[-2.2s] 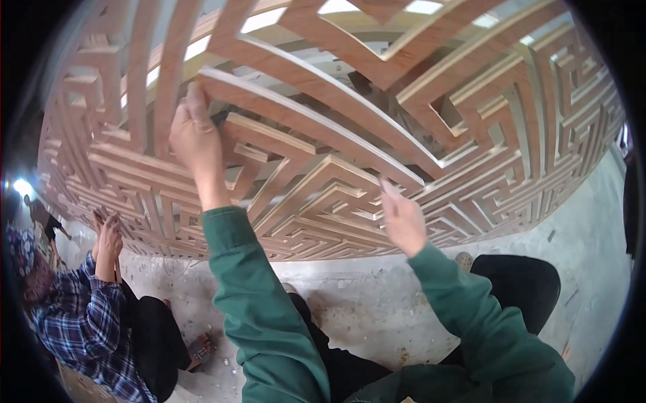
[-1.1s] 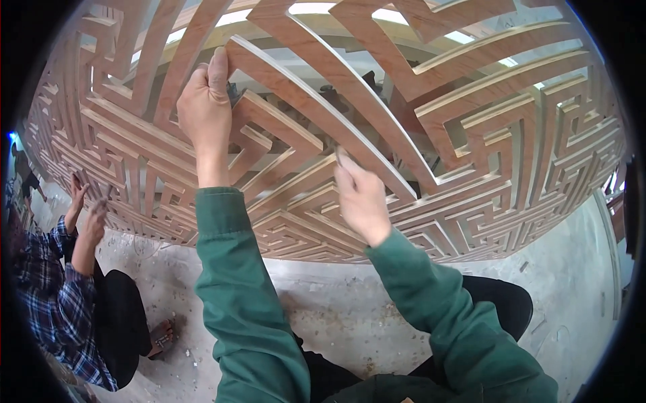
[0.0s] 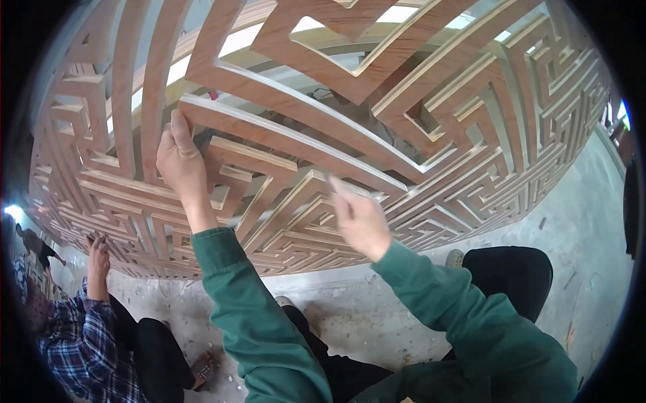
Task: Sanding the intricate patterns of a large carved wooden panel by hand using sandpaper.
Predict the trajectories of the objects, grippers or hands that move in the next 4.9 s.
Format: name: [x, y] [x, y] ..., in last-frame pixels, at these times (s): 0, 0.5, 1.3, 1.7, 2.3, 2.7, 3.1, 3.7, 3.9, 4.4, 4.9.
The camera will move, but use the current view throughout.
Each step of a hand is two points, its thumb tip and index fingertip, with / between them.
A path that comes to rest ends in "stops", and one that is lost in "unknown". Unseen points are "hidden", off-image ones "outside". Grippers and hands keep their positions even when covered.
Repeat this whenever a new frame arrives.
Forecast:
small folded brown sandpaper: [332, 181] [362, 195] [329, 181] [321, 176] [304, 169] [321, 178] [374, 209] [354, 228] [341, 210] [329, 194] [329, 196]
left hand: [176, 113]/[189, 124] [169, 117]/[189, 129] [164, 116]/[184, 125] [171, 115]/[186, 125] [171, 117]/[186, 127] [170, 117]/[186, 128] [174, 112]/[183, 121] [181, 104]/[189, 115] stops
right hand: [336, 198]/[330, 177] [357, 212]/[353, 188] [337, 200]/[334, 181] [332, 200]/[329, 177] [317, 193]/[314, 174] [330, 193]/[325, 177] [382, 219]/[378, 205] [359, 240]/[354, 224] [343, 222]/[343, 207] [329, 207]/[329, 192] [333, 210]/[332, 195]

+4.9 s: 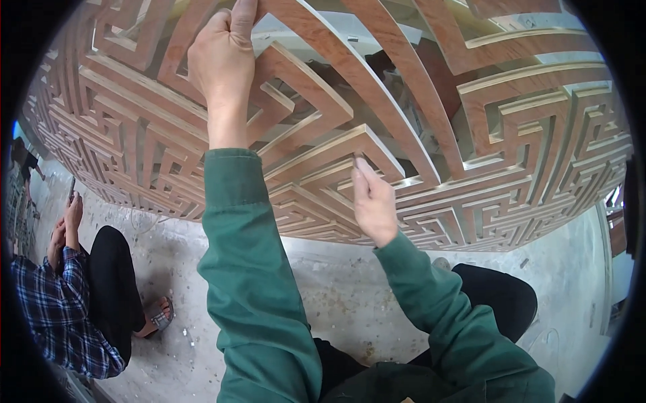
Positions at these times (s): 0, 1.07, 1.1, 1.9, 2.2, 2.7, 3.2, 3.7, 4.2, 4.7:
small folded brown sandpaper: [358, 161] [365, 165] [364, 163] [350, 161] [328, 218] [361, 176] [365, 163] [371, 182] [402, 188] [490, 186]
left hand: outside/[245, 18] outside/[241, 19] outside/[240, 18] outside/[241, 21] outside/[235, 20] outside/[244, 18] outside/[234, 14] outside/[248, 31] outside/[249, 35] [258, 18]/[236, 12]
right hand: [359, 177]/[360, 161] [364, 176]/[358, 171] [363, 175]/[357, 171] [351, 170]/[351, 157] [333, 220]/[330, 205] [364, 190]/[368, 172] [365, 176]/[363, 167] [374, 192]/[373, 178] [406, 199]/[402, 174] [493, 200]/[491, 180]

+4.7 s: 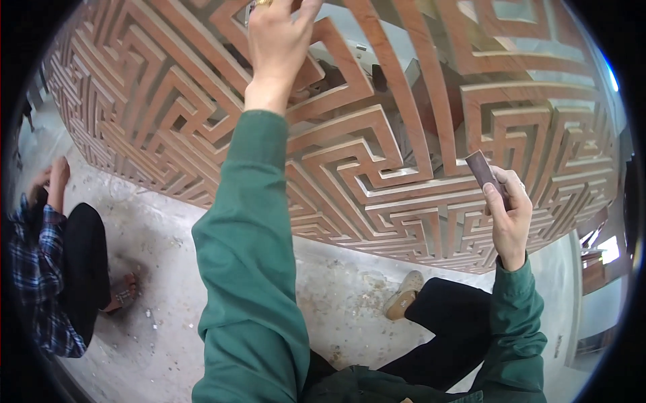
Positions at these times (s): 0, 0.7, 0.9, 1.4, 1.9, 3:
small folded brown sandpaper: [485, 175] [413, 205] [344, 175] [359, 162] [351, 154] [360, 155]
left hand: outside [407, 199]/[416, 202] [357, 183]/[358, 187] [363, 165]/[360, 153] [352, 155]/[351, 154] [364, 164]/[364, 161]
right hand: [487, 187]/[485, 170] [421, 246]/[425, 221] [456, 235]/[458, 212] [492, 286]/[491, 263] [481, 315]/[474, 297] [468, 305]/[464, 288]

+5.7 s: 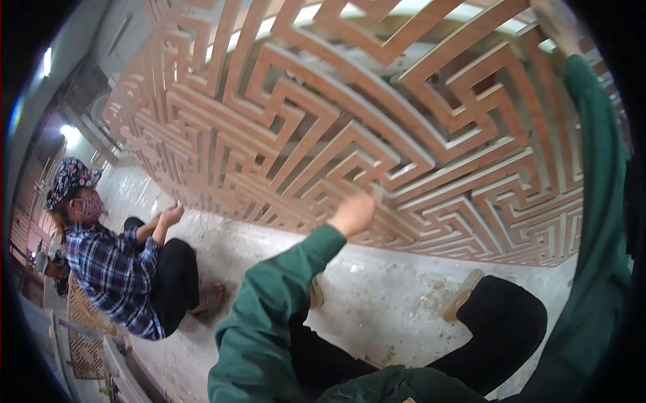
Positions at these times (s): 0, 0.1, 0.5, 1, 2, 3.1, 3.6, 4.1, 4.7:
small folded brown sandpaper: [378, 193] [395, 230] [419, 212] [421, 198] [413, 243] [465, 109] [461, 95] [463, 108] [460, 104]
left hand: [372, 215]/[385, 197] [379, 233]/[395, 218] [416, 221]/[413, 216] [420, 206]/[413, 194] [417, 232]/[414, 240] [375, 271]/[373, 261] [388, 311]/[388, 298] [394, 306]/[393, 296] [428, 127]/[416, 130]

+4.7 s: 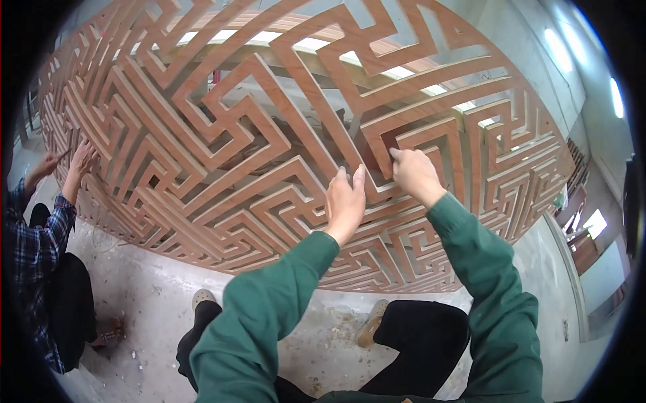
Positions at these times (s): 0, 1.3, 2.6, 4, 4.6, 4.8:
small folded brown sandpaper: [394, 153] [408, 159] [406, 148] [406, 164] [403, 149] [406, 161]
left hand: [366, 170]/[348, 171] [367, 160]/[364, 176] [372, 157]/[367, 171] [369, 158]/[364, 174] stops
right hand: [400, 163]/[398, 161] [421, 170]/[412, 152] [406, 156]/[408, 156] [411, 165]/[410, 167] [406, 162]/[407, 161] [410, 167]/[411, 166]

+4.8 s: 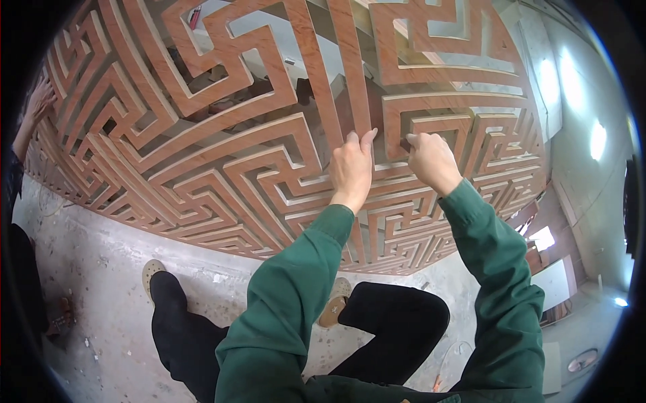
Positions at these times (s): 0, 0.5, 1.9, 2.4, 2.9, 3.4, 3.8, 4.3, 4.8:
small folded brown sandpaper: [408, 143] [407, 131] [436, 141] [434, 145] [434, 138] [449, 140] [433, 142] [431, 144] [425, 140]
left hand: [373, 131]/[359, 150] [374, 132]/[362, 150] [367, 135]/[356, 151] [368, 135]/[357, 153] [372, 132]/[360, 147] [375, 130]/[363, 146] [373, 132]/[361, 146] [364, 132]/[353, 147] [357, 132]/[345, 148]
right hand: [411, 150]/[412, 149] [410, 144]/[409, 144] [441, 159]/[438, 137] [437, 160]/[430, 142] [440, 152]/[434, 137] [446, 152]/[441, 143] [439, 151]/[436, 146] [433, 157]/[427, 146] [425, 152]/[421, 150]

